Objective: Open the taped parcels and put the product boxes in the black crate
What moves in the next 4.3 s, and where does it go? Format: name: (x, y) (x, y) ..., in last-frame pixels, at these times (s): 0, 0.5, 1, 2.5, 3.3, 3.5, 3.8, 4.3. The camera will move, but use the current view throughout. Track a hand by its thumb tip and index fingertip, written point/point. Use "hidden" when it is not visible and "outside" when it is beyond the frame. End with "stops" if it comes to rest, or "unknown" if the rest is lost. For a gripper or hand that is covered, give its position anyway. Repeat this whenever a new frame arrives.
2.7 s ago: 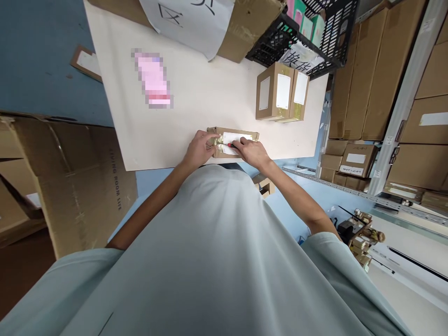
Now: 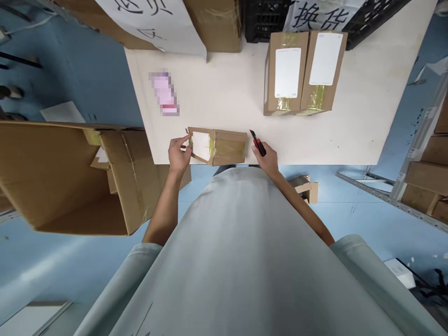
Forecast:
red and black utility knife: (258, 144) (241, 145) (240, 142) (199, 157) (199, 156) (199, 161) (196, 167) (240, 161)
left hand: (190, 146)/(190, 135) (194, 151)/(195, 134) (192, 138)/(193, 125) (199, 137)/(200, 131) (198, 135)/(201, 130) (199, 136)/(202, 130) (199, 133)/(201, 128) (222, 147)/(230, 137)
right hand: (252, 144)/(253, 147) (227, 146)/(239, 151) (230, 144)/(237, 147) (199, 168)/(208, 152) (199, 168)/(205, 150) (200, 178)/(206, 157) (194, 185)/(199, 160) (234, 167)/(244, 152)

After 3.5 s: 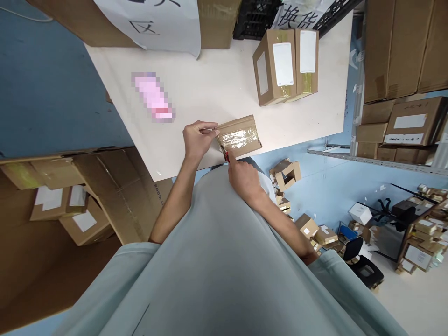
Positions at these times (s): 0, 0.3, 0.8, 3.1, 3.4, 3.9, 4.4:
small taped cardboard parcel: (239, 136) (239, 133) (239, 131) (220, 141) (228, 140) (233, 134) (233, 134)
red and black utility knife: (226, 155) (225, 161) (267, 143) (246, 131) (260, 134) (256, 130) (220, 145)
left hand: (217, 131)/(218, 126) (216, 129)/(217, 123) (251, 133)/(254, 124) (225, 156)/(220, 139) (220, 153)/(216, 138) (209, 139)/(209, 141) (207, 140)/(209, 141)
right hand: (233, 170)/(229, 151) (230, 179)/(225, 154) (266, 149)/(267, 136) (241, 126)/(237, 129) (259, 131)/(253, 131) (253, 135)/(251, 126) (221, 149)/(221, 142)

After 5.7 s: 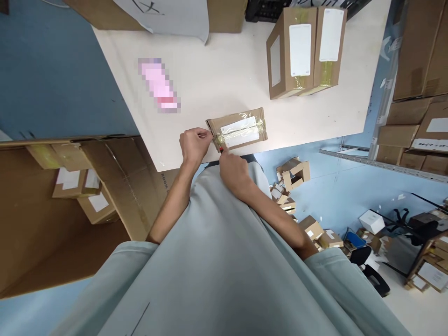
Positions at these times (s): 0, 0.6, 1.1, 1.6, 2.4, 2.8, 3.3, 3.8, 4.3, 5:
small taped cardboard parcel: (238, 130) (239, 127) (239, 129) (241, 130) (240, 128) (248, 125) (243, 125) stops
red and black utility knife: (221, 149) (232, 135) (225, 131) (250, 124) (277, 120) (283, 126) (274, 130) (272, 132) (271, 134) (280, 135)
left hand: (208, 133)/(210, 136) (223, 137)/(219, 126) (222, 135)/(219, 126) (223, 135)/(220, 124) (227, 133)/(222, 124) (267, 125)/(261, 112) (264, 129)/(258, 114) (265, 128)/(259, 114) (266, 125)/(261, 111) (270, 134)/(260, 111)
right hand: (229, 161)/(226, 156) (244, 139)/(234, 131) (238, 133)/(234, 136) (260, 127)/(260, 129) (289, 125)/(277, 118) (289, 130)/(280, 123) (278, 134)/(272, 122) (277, 140)/(272, 125) (275, 143)/(271, 123) (284, 143)/(281, 130)

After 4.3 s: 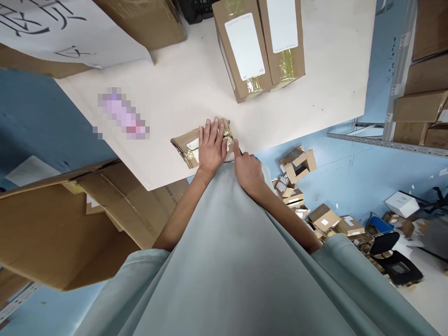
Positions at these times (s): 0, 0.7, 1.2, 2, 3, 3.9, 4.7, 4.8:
small taped cardboard parcel: (203, 143) (205, 142) (208, 142) (196, 139) (196, 138) (195, 136) (203, 135) (202, 136)
red and black utility knife: (234, 147) (246, 147) (257, 127) (237, 128) (253, 120) hidden hidden hidden
left hand: (227, 139)/(224, 122) (236, 147)/(223, 122) (227, 151)/(214, 116) (232, 151)/(202, 115) (193, 157)/(164, 133) (188, 155)/(174, 143) (190, 162)/(190, 157) (190, 162)/(191, 159)
right hand: (240, 157)/(234, 136) (250, 155)/(248, 139) (255, 126)/(253, 130) (234, 128)/(232, 130) (255, 126)/(253, 120) (207, 123)/(210, 118) (208, 102)/(216, 106) (206, 100)/(214, 104)

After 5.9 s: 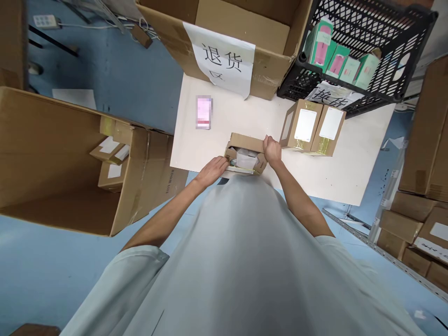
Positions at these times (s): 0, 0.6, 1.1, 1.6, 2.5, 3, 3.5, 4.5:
small taped cardboard parcel: (246, 155) (245, 152) (243, 150) (235, 151) (236, 155) (247, 159) (239, 157) (242, 154)
red and black utility knife: hidden (280, 165) (278, 166) (231, 143) (222, 154) (232, 142) (230, 142) hidden
left hand: (224, 166)/(230, 167) (224, 162)/(219, 161) (217, 161)/(223, 158) (237, 172)/(244, 156) (240, 171)/(247, 170) (233, 176)/(241, 177) (236, 173)/(242, 177) (239, 169)/(245, 175)
right hand: (266, 136)/(265, 143) (278, 171)/(284, 167) (273, 165)/(280, 165) (225, 147)/(234, 146) (228, 157)/(224, 147) (220, 142)/(232, 137) (223, 147)/(233, 141) unknown

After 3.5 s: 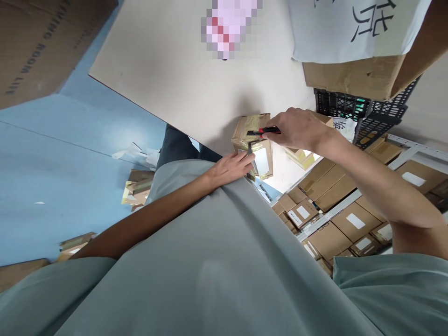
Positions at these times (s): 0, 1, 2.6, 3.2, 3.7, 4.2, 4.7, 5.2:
small taped cardboard parcel: (253, 146) (257, 143) (254, 144) (265, 149) (263, 153) (261, 153) (257, 142) (258, 147)
red and black utility knife: (266, 131) hidden hidden (293, 168) (272, 164) (275, 169) (278, 174) (281, 181)
left hand: (243, 163)/(244, 169) (248, 161)/(249, 168) (246, 163)/(245, 167) (253, 159)/(250, 156) (254, 164)/(247, 162) (238, 155)/(235, 156) (222, 149)/(223, 152) (230, 156)/(226, 152)

